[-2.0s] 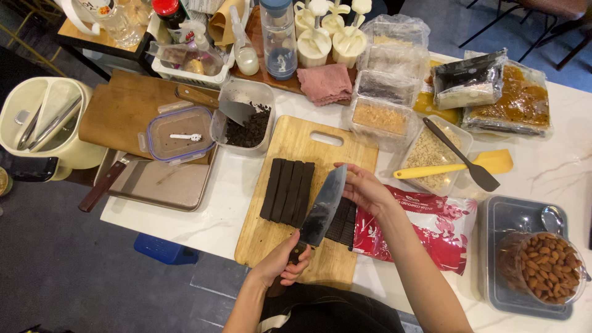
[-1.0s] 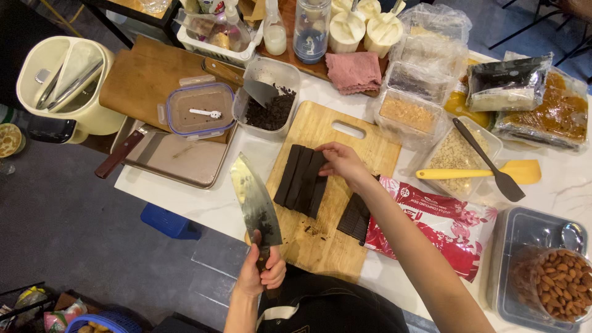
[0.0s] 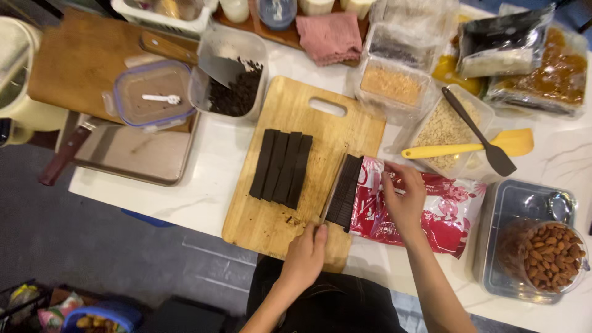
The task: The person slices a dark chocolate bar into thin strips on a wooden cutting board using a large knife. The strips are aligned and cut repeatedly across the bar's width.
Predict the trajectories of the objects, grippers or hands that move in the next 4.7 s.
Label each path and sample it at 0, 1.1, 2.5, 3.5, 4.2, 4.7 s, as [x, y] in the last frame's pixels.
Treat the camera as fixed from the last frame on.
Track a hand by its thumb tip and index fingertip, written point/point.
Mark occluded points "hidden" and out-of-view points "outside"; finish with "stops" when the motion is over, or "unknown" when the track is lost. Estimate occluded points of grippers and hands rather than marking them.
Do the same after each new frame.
large kitchen knife: [331, 194] [346, 191] [347, 190] [353, 175] [336, 200] [337, 205]
dark chocolate bar: [346, 192] [356, 180] [357, 181] [364, 166] stops
red chocolate wrapper: [418, 207] [419, 187] stops
left hand: [322, 227]/[316, 224] [341, 222]/[331, 232] [340, 222]/[331, 229] [342, 227]/[333, 232] [340, 223]/[331, 234] [341, 225]/[331, 239]
right hand: [385, 174]/[387, 163] [356, 202]/[350, 189] [353, 203]/[349, 190] [312, 202]/[300, 184] [299, 176]/[293, 156] [301, 175]/[306, 167]

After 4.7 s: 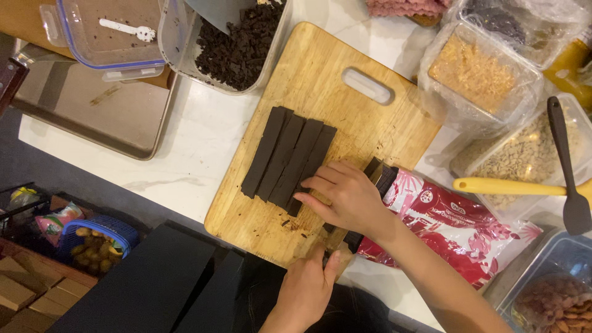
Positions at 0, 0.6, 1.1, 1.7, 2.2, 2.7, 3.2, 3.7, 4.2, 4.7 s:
large kitchen knife: [339, 236] [342, 233] [342, 232] [344, 222] [341, 219] [342, 220] [344, 220] [342, 224] [345, 222] [347, 200]
left hand: [338, 254]/[324, 260] [336, 255]/[321, 258] [337, 252]/[323, 260] [348, 240]/[335, 258] [346, 239]/[333, 252] [346, 239]/[331, 240] [347, 239]/[332, 242] [346, 237]/[332, 234] [345, 233]/[331, 225] [326, 235]/[325, 241]
right hand: [300, 199]/[308, 187] [302, 189]/[331, 196] [306, 180]/[337, 192] [311, 169]/[339, 183] [317, 157]/[344, 175] [316, 160]/[342, 175] [316, 159]/[340, 176] [314, 164]/[338, 181] [310, 165]/[338, 185] [416, 191]/[411, 211]

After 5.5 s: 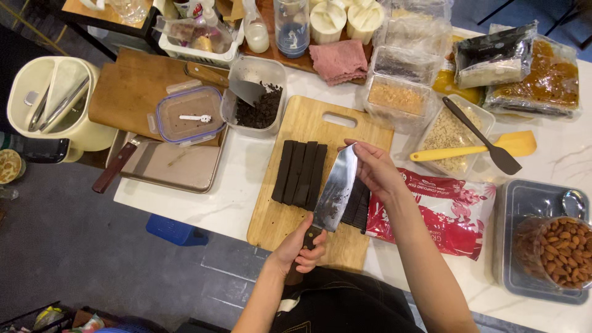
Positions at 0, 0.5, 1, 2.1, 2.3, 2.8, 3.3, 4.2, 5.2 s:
large kitchen knife: [334, 196] [332, 192] [327, 197] [290, 208] [297, 206] [292, 198] [312, 196] [355, 203] [356, 201]
dark chocolate bar: [358, 203] [358, 203] [358, 203] [358, 203] [358, 203] [361, 191] [365, 180] [365, 208] [368, 186]
red chocolate wrapper: [435, 213] [435, 213] [435, 213] [435, 213] [435, 213] [429, 209] [432, 213] [445, 224] [448, 225]
left hand: [307, 213]/[313, 243] [308, 208]/[313, 237] [303, 212]/[302, 240] [267, 232]/[281, 261] [273, 231]/[286, 261] [273, 227]/[291, 253] [298, 227]/[308, 254] [353, 228]/[345, 241] [354, 226]/[346, 240]
right hand: [357, 146]/[346, 141] [359, 143]/[345, 141] [348, 156]/[341, 153] [338, 149]/[334, 148] [335, 151]/[331, 151] [325, 187]/[342, 167] [346, 196]/[348, 178] [369, 177]/[362, 169] [378, 165]/[374, 146]

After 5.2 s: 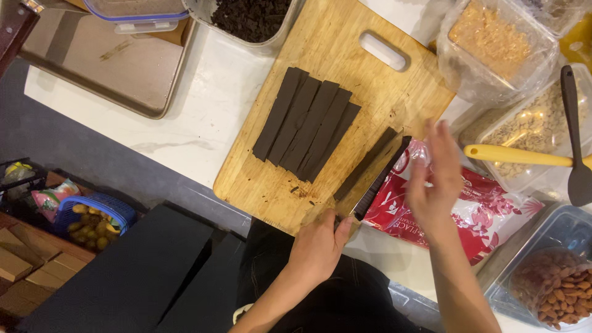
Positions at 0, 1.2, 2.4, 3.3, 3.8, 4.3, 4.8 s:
large kitchen knife: [364, 183] [342, 207] [341, 205] [336, 205] [357, 179] [359, 198] [359, 207]
dark chocolate strip: hidden hidden hidden hidden hidden [367, 173] [366, 187]
left hand: [351, 220]/[334, 227] [348, 214]/[335, 221] [346, 213]/[334, 211] [343, 211]/[331, 212] [325, 209]/[320, 234] [331, 231]/[312, 211] [332, 231]/[308, 218]
right hand: [421, 152]/[430, 124] [314, 184]/[297, 142] [318, 170]/[303, 137] [315, 173]/[298, 142] [425, 145]/[430, 121] [434, 161]/[427, 143] [417, 189]/[435, 148]

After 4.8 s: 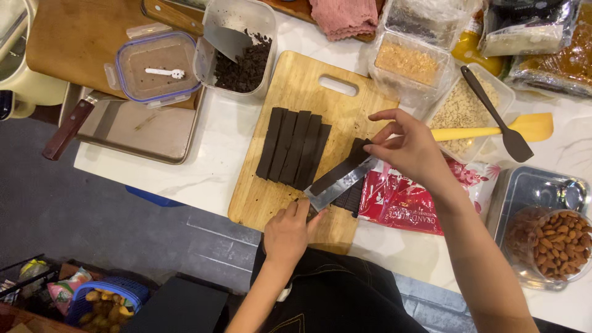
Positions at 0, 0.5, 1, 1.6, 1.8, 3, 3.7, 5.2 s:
large kitchen knife: [339, 187] [293, 208] [232, 203] [241, 197] [243, 195] [261, 189] [350, 182] [349, 187]
dark chocolate bar: [352, 198] [352, 198] [352, 198] [352, 198] [352, 198] [356, 171] [356, 172] [354, 188]
dark chocolate strip: [340, 170] [349, 179] [330, 166] [328, 162] [323, 158] [315, 160] stops
left hand: [324, 212]/[303, 206] [281, 240]/[266, 232] [238, 240]/[221, 236] [249, 235]/[236, 230] [251, 235]/[237, 231] [263, 234]/[257, 229] [343, 212]/[334, 221] [343, 212]/[334, 222]
right hand: [369, 150]/[371, 120] [376, 166]/[364, 152] [334, 146]/[331, 130] [331, 138]/[328, 130] [334, 132]/[332, 126] [323, 166]/[336, 142] [367, 194]/[363, 179] [331, 115]/[321, 83]

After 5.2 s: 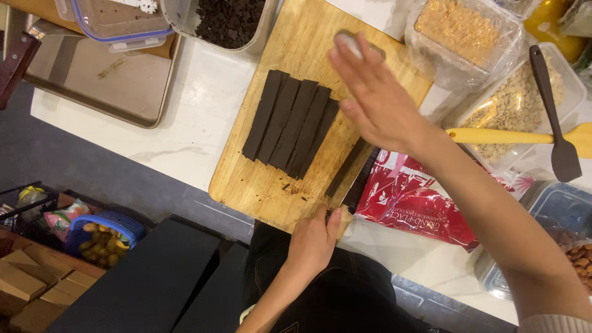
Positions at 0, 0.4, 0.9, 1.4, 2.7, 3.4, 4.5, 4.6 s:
large kitchen knife: [352, 180] [349, 179] [343, 179] [344, 178] [343, 175] [339, 176] [349, 177] [349, 177]
left hand: [340, 211]/[327, 217] [339, 208]/[326, 218] [340, 205]/[327, 214] [338, 204]/[327, 211] [336, 198]/[324, 209] [333, 198]/[322, 207] [333, 205]/[325, 213] [333, 205]/[325, 212]
right hand: [343, 100]/[336, 50] [344, 103]/[330, 60] [327, 126]/[308, 92] [327, 125]/[307, 97] [326, 122]/[309, 98] [323, 119]/[308, 91] [344, 96]/[333, 55] [344, 96]/[332, 55]

